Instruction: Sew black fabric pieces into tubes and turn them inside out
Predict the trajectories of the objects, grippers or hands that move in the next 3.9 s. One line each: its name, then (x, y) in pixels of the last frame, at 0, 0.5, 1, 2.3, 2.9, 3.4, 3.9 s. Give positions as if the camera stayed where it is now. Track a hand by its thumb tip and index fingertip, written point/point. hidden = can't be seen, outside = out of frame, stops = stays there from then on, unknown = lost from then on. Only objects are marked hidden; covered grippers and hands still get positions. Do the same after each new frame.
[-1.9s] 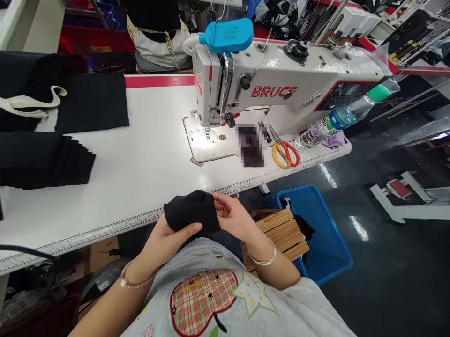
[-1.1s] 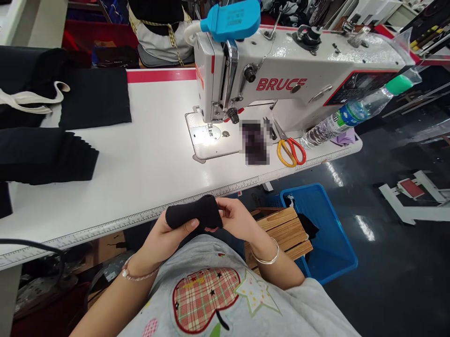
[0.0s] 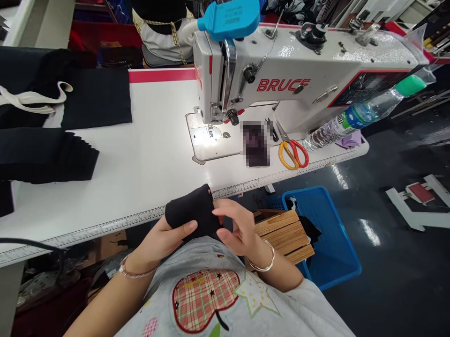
black fabric tube: (192, 211) (208, 202) (206, 206) (214, 207) (218, 206) (210, 214) (216, 225)
left hand: (198, 220)/(206, 201) (208, 212)/(204, 195) (212, 209)/(188, 190) (211, 209)/(197, 190) (208, 213)/(200, 199) (197, 213)/(197, 185) (196, 216)/(203, 209)
right hand: (216, 227)/(213, 212) (216, 206)/(214, 205) (218, 210)/(220, 201) (216, 213)/(220, 206) (213, 216)/(213, 203) (208, 231)/(201, 215) (223, 241)/(221, 234)

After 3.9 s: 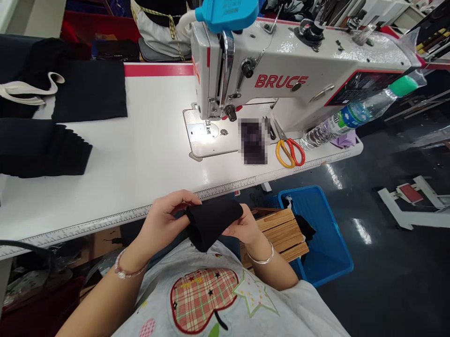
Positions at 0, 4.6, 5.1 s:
black fabric tube: (212, 221) (164, 238) (184, 212)
right hand: (219, 236)/(218, 229) (158, 221)/(154, 200) (191, 183)/(192, 161)

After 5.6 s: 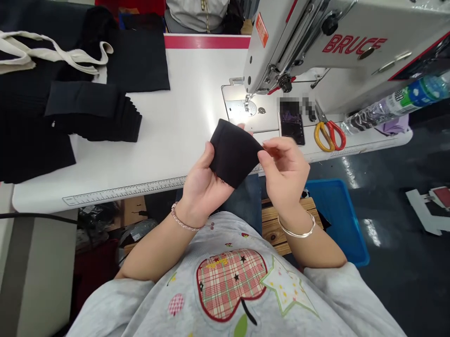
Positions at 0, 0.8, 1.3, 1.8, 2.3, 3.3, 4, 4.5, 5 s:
black fabric tube: (234, 153) (233, 142) (234, 143) (237, 142) (238, 148) (247, 156) (244, 164) (244, 168) (252, 168)
left hand: (210, 138)/(235, 125) (211, 134)/(221, 110) (216, 133)/(234, 117) (216, 127)/(230, 106) (219, 133)/(242, 115) (255, 166)/(249, 161) (260, 166)/(241, 164) (246, 170)/(228, 165) (248, 182)/(236, 167)
right hand: (263, 153)/(258, 150) (244, 183)/(239, 179) (246, 178)/(241, 178) (244, 184)/(241, 184) (270, 146)/(249, 134) (264, 157)/(259, 157) (263, 160)/(250, 160) (258, 164)/(246, 165) (270, 168)/(253, 167)

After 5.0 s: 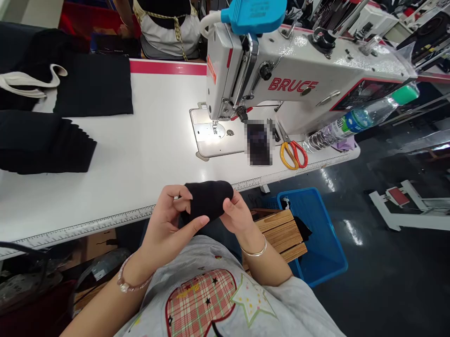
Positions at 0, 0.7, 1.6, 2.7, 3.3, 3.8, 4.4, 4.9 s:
black fabric tube: (208, 199) (217, 198) (223, 198) (213, 191) (200, 175) (202, 167) (194, 164) (194, 164)
left hand: (204, 216)/(188, 201) (215, 216)/(218, 207) (217, 209)/(218, 201) (211, 202)/(205, 187) (207, 185)/(196, 169) (214, 195)/(208, 177) (186, 183)/(185, 174) (180, 167)/(183, 167)
right hand: (224, 201)/(213, 197) (230, 209)/(219, 207) (234, 209)/(224, 210) (226, 197)/(227, 210) (215, 199)/(214, 186) (209, 189)/(218, 165) (215, 182)/(202, 165) (213, 183)/(201, 165)

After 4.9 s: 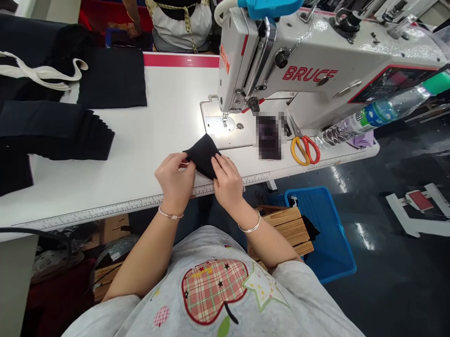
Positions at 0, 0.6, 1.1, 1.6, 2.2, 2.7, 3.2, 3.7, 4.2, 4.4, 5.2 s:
black fabric tube: (204, 155) (207, 160) (206, 163) (207, 162) (207, 162) (207, 160) (208, 162) (205, 163) stops
left hand: (191, 158)/(193, 158) (197, 169)/(207, 164) (189, 169)/(198, 170) (192, 167)/(198, 173) (194, 167)/(201, 172) (197, 166)/(203, 162) (196, 169)/(204, 160) (200, 172)/(208, 166) (195, 176)/(209, 166) (197, 176)/(210, 166) (196, 183)/(210, 173)
right hand: (222, 175)/(210, 158) (221, 173)/(208, 160) (224, 171)/(210, 159) (221, 165)/(208, 160) (212, 161)/(207, 164) (214, 162)/(210, 167) (221, 169)/(218, 154) (218, 165)/(213, 167) (222, 165)/(213, 161) (221, 171)/(213, 160) (222, 180)/(213, 172)

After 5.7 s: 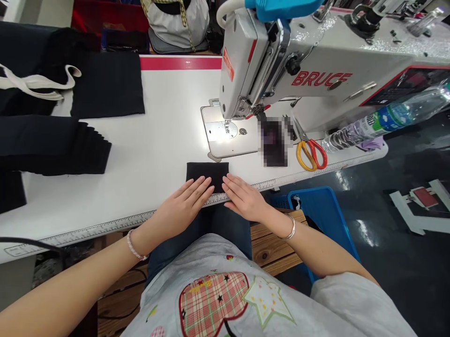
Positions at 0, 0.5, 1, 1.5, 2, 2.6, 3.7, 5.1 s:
black fabric tube: (207, 176) (207, 177) (205, 177) (204, 178) (203, 179) (199, 180) (207, 178) (205, 176)
left hand: (197, 205)/(215, 189) (205, 182)/(212, 180) (204, 184)/(204, 164) (202, 184)/(203, 163) (201, 185)/(203, 163) (191, 187)/(200, 169) (211, 194)/(214, 184) (201, 195)/(206, 189)
right hand: (224, 203)/(218, 187) (210, 171)/(210, 165) (203, 179)/(203, 160) (201, 183)/(202, 161) (201, 184)/(203, 162) (205, 183)/(203, 162) (223, 178)/(211, 166) (221, 187)/(217, 178)

